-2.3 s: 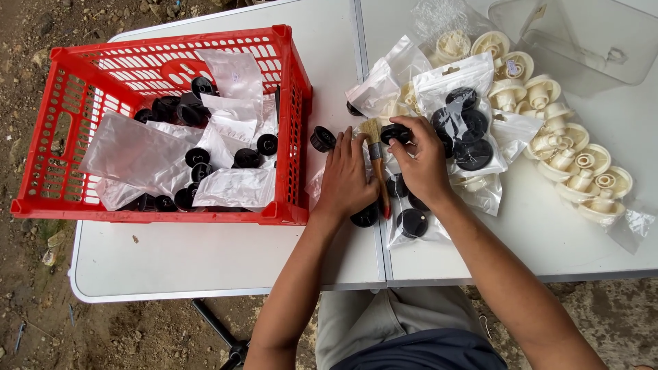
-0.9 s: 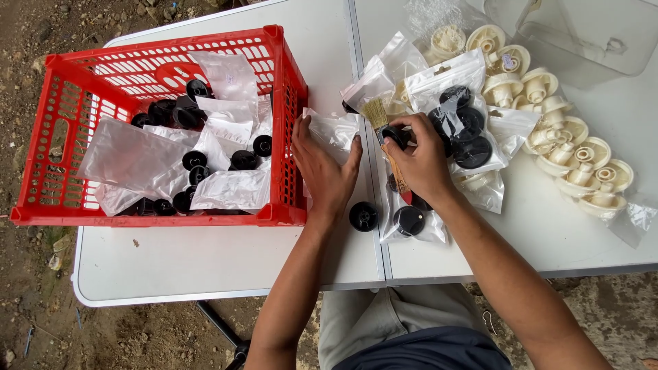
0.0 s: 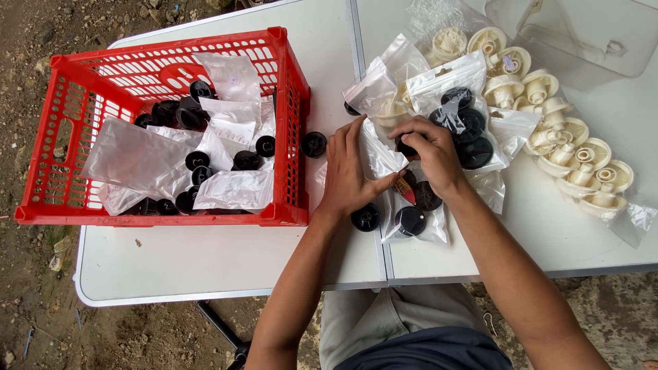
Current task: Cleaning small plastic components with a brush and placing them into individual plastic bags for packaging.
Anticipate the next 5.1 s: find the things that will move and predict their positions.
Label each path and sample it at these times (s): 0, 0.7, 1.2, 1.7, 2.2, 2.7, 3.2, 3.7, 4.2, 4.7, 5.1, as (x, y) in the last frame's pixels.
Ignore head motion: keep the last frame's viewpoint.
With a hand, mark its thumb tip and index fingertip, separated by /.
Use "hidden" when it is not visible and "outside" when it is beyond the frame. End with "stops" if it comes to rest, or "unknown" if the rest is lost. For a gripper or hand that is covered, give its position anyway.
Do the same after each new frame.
wooden paintbrush with red tip: (401, 183) (401, 183) (401, 183) (401, 183) (401, 183) (401, 183) (401, 183) (384, 168) (424, 132) (385, 161) (395, 175)
small clear zip bag: (372, 156) (373, 156) (368, 152) (372, 139) (306, 131) (315, 132) (316, 153) (330, 153) stops
round black plastic knob: (407, 145) (410, 138) (375, 149) (364, 157) hidden hidden hidden hidden hidden hidden hidden
round black plastic knob: (314, 145) (314, 145) (314, 145) (314, 145) (328, 142) (343, 140) (376, 130) (335, 126) (334, 128) (334, 132) (330, 151)
left hand: (401, 178)/(363, 117) (404, 181)/(373, 118) (394, 170)/(365, 117) (396, 170)/(358, 113) (327, 132)/(302, 113) (334, 143)/(304, 121) (377, 154)/(349, 106) (339, 131)/(326, 112) (336, 134)/(325, 116) (334, 149)/(331, 112) (322, 149)/(341, 127)
right hand: (404, 132)/(393, 133) (393, 140)/(394, 124) (390, 144)/(383, 139) (384, 145)/(384, 149) (365, 157)/(363, 137) (337, 156)/(331, 126) (375, 145)/(385, 108) (390, 154)/(366, 157) (404, 129)/(413, 122) (374, 159)/(370, 138) (377, 172)/(368, 164)

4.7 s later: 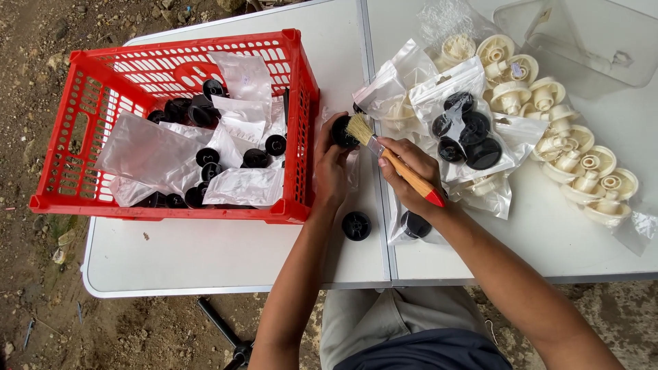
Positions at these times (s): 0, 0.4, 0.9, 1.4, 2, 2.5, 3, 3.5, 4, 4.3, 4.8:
wooden paintbrush with red tip: (395, 161) (404, 175) (397, 181) (407, 169) (406, 178) (410, 176) (416, 166) (423, 161) (415, 170) (418, 165) (417, 158)
round black plastic knob: (345, 132) (342, 150) (352, 150) (351, 147) (357, 146) stops
left hand: (343, 149)/(341, 112) (332, 148)/(351, 128) (342, 137)/(355, 135) (344, 133)/(358, 130) (343, 132)/(357, 128) (341, 129)/(357, 126) (344, 131)/(357, 123) (351, 132)/(362, 118) (349, 130)/(360, 118) (352, 130)/(363, 117) (345, 131)/(360, 121)
right hand: (383, 159)/(380, 139) (385, 172)/(377, 164) (384, 171)/(375, 166) (397, 156)/(386, 152) (389, 165)/(383, 167) (390, 163)/(382, 163) (401, 151)/(391, 149) (410, 142)/(399, 140) (398, 153)/(391, 154) (402, 149)/(393, 148) (403, 144)/(393, 139)

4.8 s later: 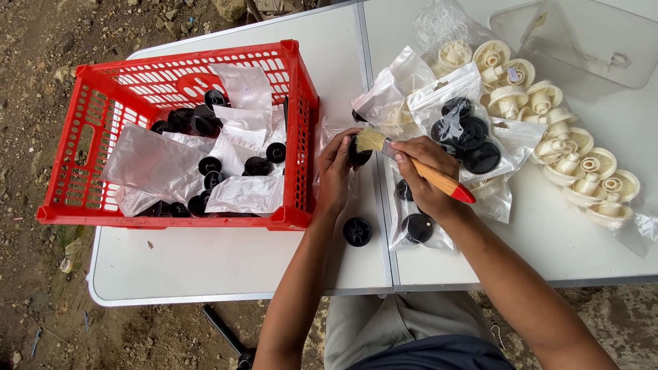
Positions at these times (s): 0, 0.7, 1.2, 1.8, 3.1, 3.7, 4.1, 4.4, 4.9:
wooden paintbrush with red tip: (414, 164) (407, 177) (415, 172) (407, 168) (413, 164) (434, 152) (400, 165) (423, 170) (410, 172)
round black plastic knob: (359, 149) (355, 146) (357, 148) (354, 146) (355, 149) (359, 136) (357, 136) (361, 134) (362, 140)
left hand: (344, 138)/(359, 128) (339, 136)/(351, 123) (341, 136)/(353, 123) (340, 137)/(353, 127) (342, 137)/(355, 126) (352, 140)/(353, 121) (371, 149)/(350, 115) (371, 150)/(350, 117) (375, 153)/(358, 123)
right hand: (401, 151)/(391, 146) (383, 166)/(377, 166) (391, 160)/(383, 161) (392, 155)/(383, 152) (403, 154)/(392, 151) (431, 143)/(420, 132) (389, 161)/(382, 148) (412, 158)/(399, 154) (398, 159)/(387, 156)

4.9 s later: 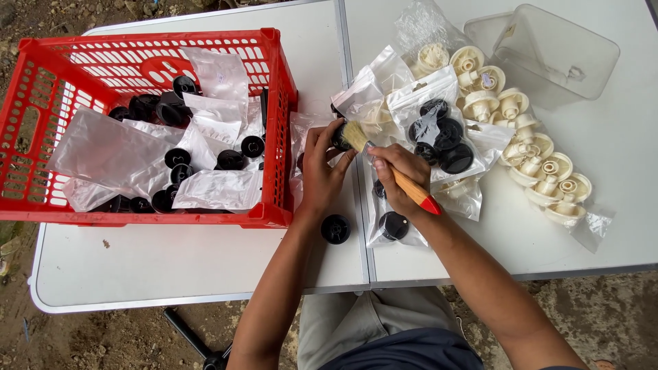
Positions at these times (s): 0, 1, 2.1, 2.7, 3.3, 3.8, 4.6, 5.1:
wooden paintbrush with red tip: (391, 169) (401, 164) (395, 162) (419, 171) (403, 171) (375, 175) (425, 154) (426, 173)
left hand: (356, 149)/(339, 118) (350, 158)/(347, 119) (365, 154)/(345, 115) (349, 148)/(338, 122) (347, 146)/(331, 111) (350, 149)/(343, 120) (344, 145)/(345, 117) (340, 145)/(350, 120)
right hand: (380, 156)/(369, 153) (399, 152)/(381, 149) (394, 152)/(378, 144) (413, 156)/(390, 156) (397, 150)/(380, 152) (378, 161)/(369, 150) (414, 145)/(395, 140) (388, 155)/(371, 163)

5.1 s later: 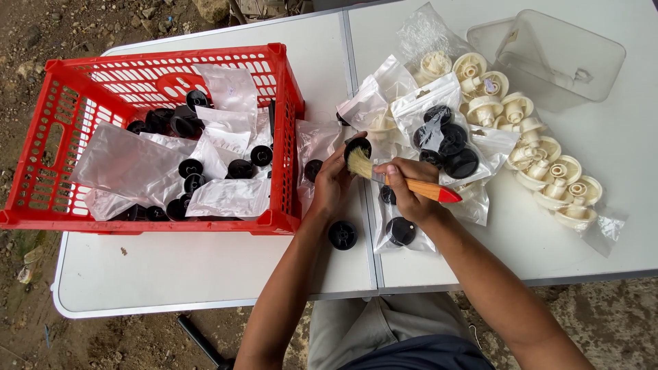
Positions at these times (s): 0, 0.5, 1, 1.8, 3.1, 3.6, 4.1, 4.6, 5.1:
wooden paintbrush with red tip: (404, 180) (410, 177) (377, 170) (363, 200) stops
small clear zip bag: (318, 158) (318, 158) (318, 158) (319, 152) (347, 150) (358, 159) (363, 163) (363, 163) (368, 160)
round black plastic knob: (358, 151) (356, 150) (351, 138) (383, 146) (392, 150) (392, 141) (382, 148) (386, 145) (378, 150)
left hand: (345, 153)/(355, 129) (346, 154)/(356, 133) (351, 150)/(344, 127) (343, 158)/(319, 131) (378, 165)/(322, 118) (386, 173)/(356, 126) (387, 178)/(363, 129) (387, 179)/(366, 131) (386, 171)/(363, 130)
right hand: (391, 162)/(375, 170) (395, 157)/(382, 173) (384, 171)/(369, 158) (376, 153)/(383, 132) (392, 156)/(394, 132) (394, 150)/(407, 118) (382, 150)/(393, 136) (386, 150)/(400, 138) (384, 154)/(387, 135)

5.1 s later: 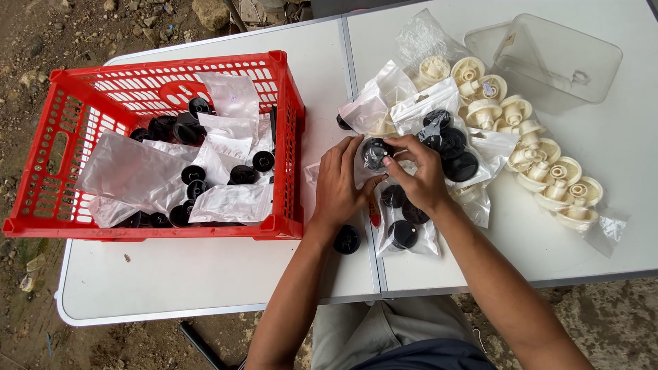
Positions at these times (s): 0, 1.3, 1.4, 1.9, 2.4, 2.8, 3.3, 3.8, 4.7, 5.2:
small clear zip bag: (367, 164) (378, 142) (376, 140) (373, 146) (366, 174) (364, 178) (365, 178) (366, 181) (403, 161) (423, 155)
round black plastic knob: hidden (353, 151) (349, 150) (349, 156) (358, 198) (355, 200) (356, 202) (356, 207) (413, 180) hidden
round black plastic knob: (377, 154) (384, 142) (380, 140) (378, 143) (366, 174) (363, 176) (364, 179) (363, 183) (400, 158) hidden
left hand: (386, 175)/(362, 134) (361, 156)/(343, 137) (350, 149)/(337, 135) (332, 144)/(339, 145) (374, 157)/(364, 144) (360, 154)/(359, 151) (347, 146)/(353, 143) (353, 147)/(358, 149) (331, 144)/(341, 144) (351, 156)/(350, 155)
right hand: (383, 158)/(385, 139) (404, 136)/(412, 131) (401, 140)/(411, 133) (395, 141)/(415, 129) (378, 159)/(396, 122) (372, 158)/(376, 151) (381, 152)/(381, 154) (367, 157)/(372, 161) (397, 129)/(394, 98) (333, 125)/(336, 123)

